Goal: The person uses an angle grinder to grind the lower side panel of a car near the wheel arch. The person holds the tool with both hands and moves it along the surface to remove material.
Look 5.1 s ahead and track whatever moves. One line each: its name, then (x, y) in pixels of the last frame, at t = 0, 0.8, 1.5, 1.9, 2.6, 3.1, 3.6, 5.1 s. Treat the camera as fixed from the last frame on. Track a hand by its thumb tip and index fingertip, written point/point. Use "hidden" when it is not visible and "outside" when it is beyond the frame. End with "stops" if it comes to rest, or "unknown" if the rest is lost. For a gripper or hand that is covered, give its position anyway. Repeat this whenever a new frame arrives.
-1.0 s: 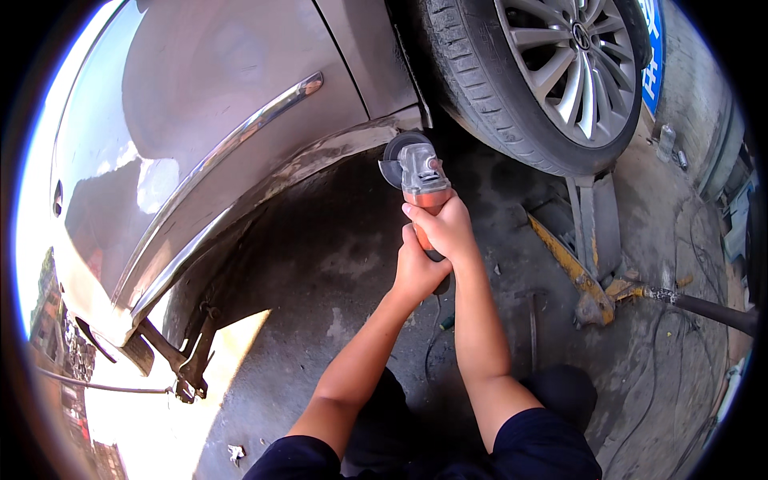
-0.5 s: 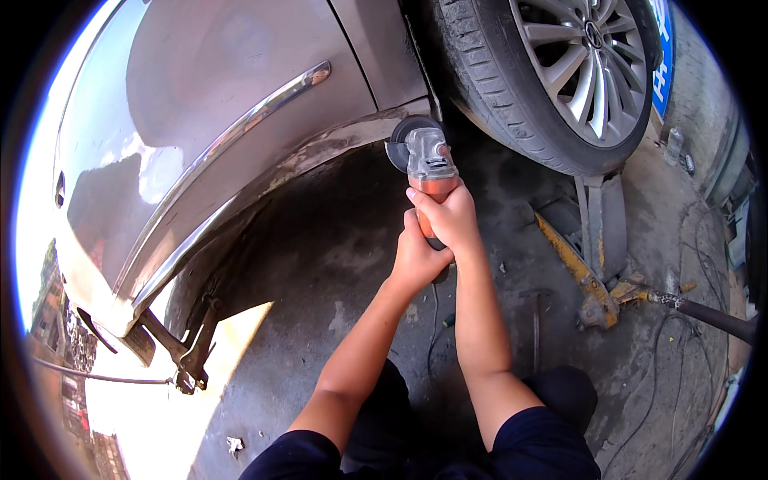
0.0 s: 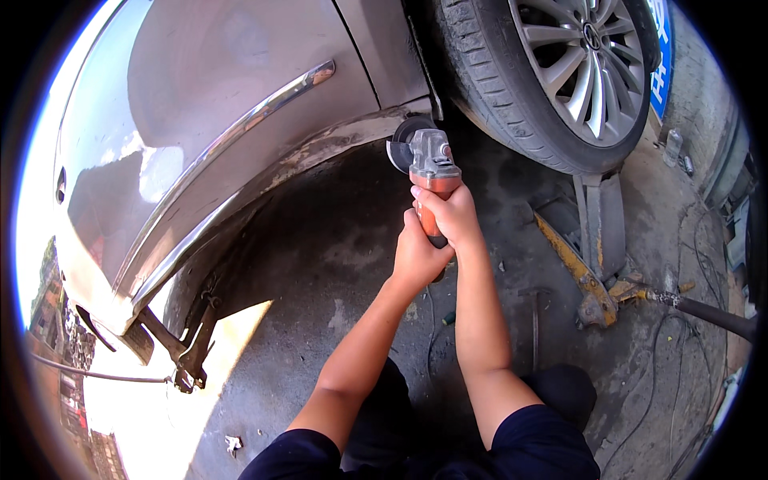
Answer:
orange and silver angle grinder: (433, 174) (431, 172) (425, 174) (418, 172) (420, 170) (424, 169) (422, 171) (417, 170)
right hand: (416, 191)/(420, 177) (414, 189)/(417, 175) (413, 192)/(409, 178) (410, 193)/(401, 178) (410, 190)/(404, 175) (405, 190)/(406, 173) (403, 189)/(424, 177) (403, 190)/(401, 173)

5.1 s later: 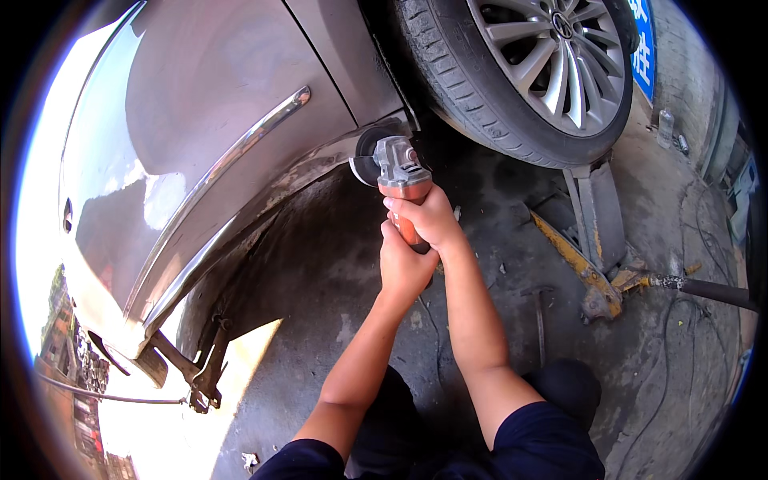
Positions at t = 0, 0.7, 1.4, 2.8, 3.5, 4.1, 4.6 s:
orange and silver angle grinder: (403, 180) (417, 171) (400, 184) (398, 179) (396, 178) (400, 190) (411, 190)
right hand: (390, 200)/(388, 184) (398, 193)/(399, 177) (382, 204)/(400, 190) (381, 198)/(408, 187) (379, 199)/(408, 186) (383, 210)/(410, 200) (392, 207)/(411, 194)

